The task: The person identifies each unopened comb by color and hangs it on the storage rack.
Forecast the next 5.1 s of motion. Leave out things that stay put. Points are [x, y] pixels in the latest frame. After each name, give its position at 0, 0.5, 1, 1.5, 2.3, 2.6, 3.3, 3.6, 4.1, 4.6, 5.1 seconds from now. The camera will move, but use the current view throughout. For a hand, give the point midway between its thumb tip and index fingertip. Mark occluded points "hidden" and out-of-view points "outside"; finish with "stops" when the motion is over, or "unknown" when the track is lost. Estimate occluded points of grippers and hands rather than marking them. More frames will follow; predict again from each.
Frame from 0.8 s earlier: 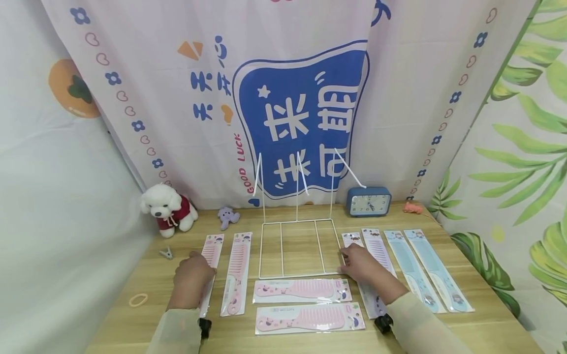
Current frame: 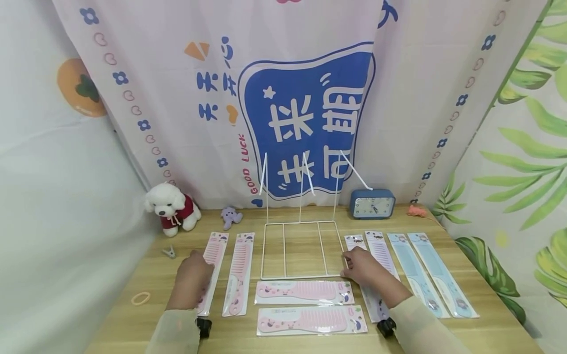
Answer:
packaged pink comb: [213, 270] [207, 261] [220, 233] [242, 233] [246, 232] [252, 224] [265, 198] [268, 195] [268, 191] stops
left hand: [193, 263] [192, 250] [206, 228] [227, 228] [230, 227] [236, 220] [249, 197] [253, 196] [252, 197] [249, 205] [226, 258]

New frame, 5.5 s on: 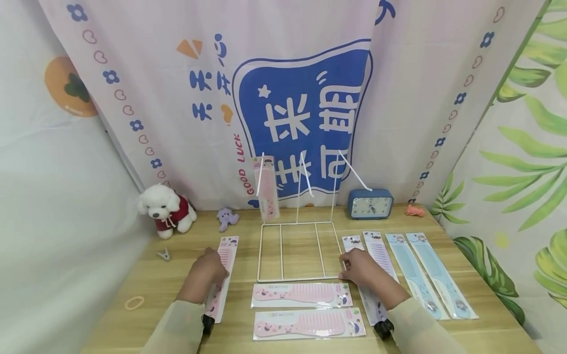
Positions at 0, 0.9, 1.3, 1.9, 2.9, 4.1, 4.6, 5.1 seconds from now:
packaged pink comb: [222, 278] [220, 257] [239, 242] [252, 236] [254, 207] [265, 193] stops
left hand: [208, 262] [212, 249] [227, 241] [238, 232] [240, 203] [247, 198] [280, 279] [287, 324]

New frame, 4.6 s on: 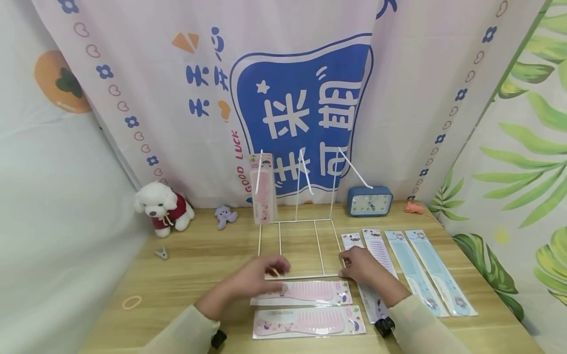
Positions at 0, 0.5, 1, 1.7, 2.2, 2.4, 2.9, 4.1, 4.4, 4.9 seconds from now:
packaged pink comb: [308, 322] [309, 321] [306, 327] [304, 325] [283, 261] [270, 248] [261, 241] [263, 211] [264, 203] [265, 199]
left hand: [280, 277] [286, 323] [280, 328] [274, 315] [263, 272] [255, 261] [249, 254] [245, 222] [248, 218] [249, 216]

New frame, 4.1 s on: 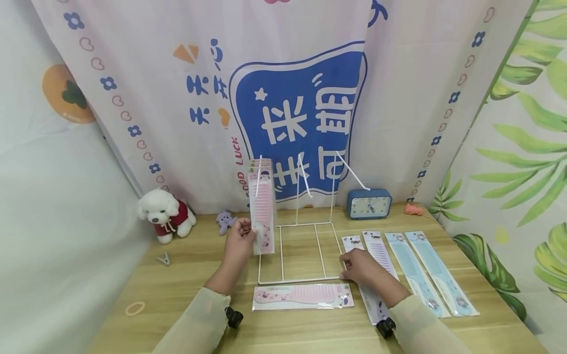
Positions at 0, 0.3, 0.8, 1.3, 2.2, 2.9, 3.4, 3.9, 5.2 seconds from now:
packaged pink comb: [262, 213] [264, 206] [265, 202] [264, 199] [264, 199] [264, 199] [264, 199] [264, 199] hidden
packaged pink comb: [303, 296] [303, 296] [303, 296] [303, 296] [302, 300] [299, 306] [294, 271] [270, 242] [262, 234]
left hand: [246, 226] [248, 222] [250, 221] [265, 249] [289, 300] [286, 304] [276, 270] [254, 247] [247, 232]

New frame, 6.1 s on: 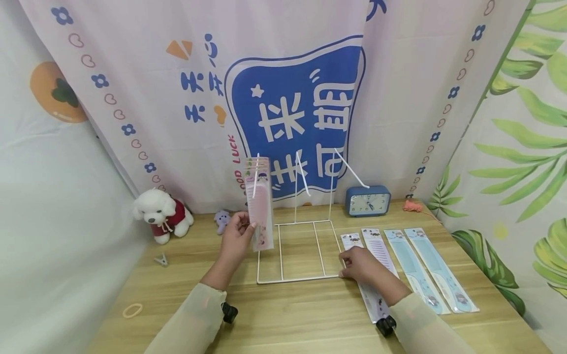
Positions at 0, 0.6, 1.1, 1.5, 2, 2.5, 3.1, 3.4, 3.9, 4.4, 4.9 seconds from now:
packaged blue comb: [439, 269] [439, 269] [439, 269] [439, 269] [439, 269] [439, 269] [439, 269] [438, 269] [438, 269] [442, 257] [414, 223]
left hand: [247, 220] [248, 223] [255, 259] [256, 268] stops
right hand: [336, 270] [336, 270] [337, 270] [336, 270] [336, 270] [332, 264] [414, 251] [433, 268] [434, 269] [448, 256] [406, 238]

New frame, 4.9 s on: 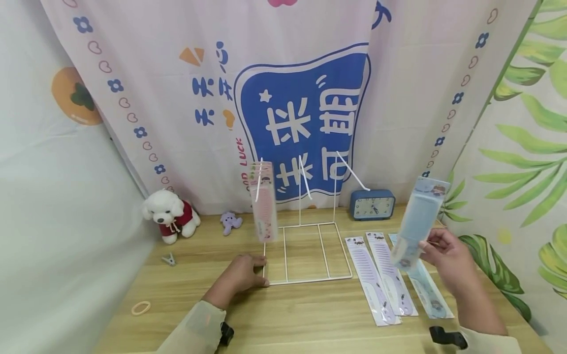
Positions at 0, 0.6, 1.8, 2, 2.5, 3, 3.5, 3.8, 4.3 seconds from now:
packaged blue comb: [418, 225] [330, 243] [313, 235] [311, 224] [306, 202] [303, 195] stops
right hand: [410, 240] [332, 255] [316, 245] [313, 232] [307, 208] [304, 204] [304, 203] [308, 206] [356, 233]

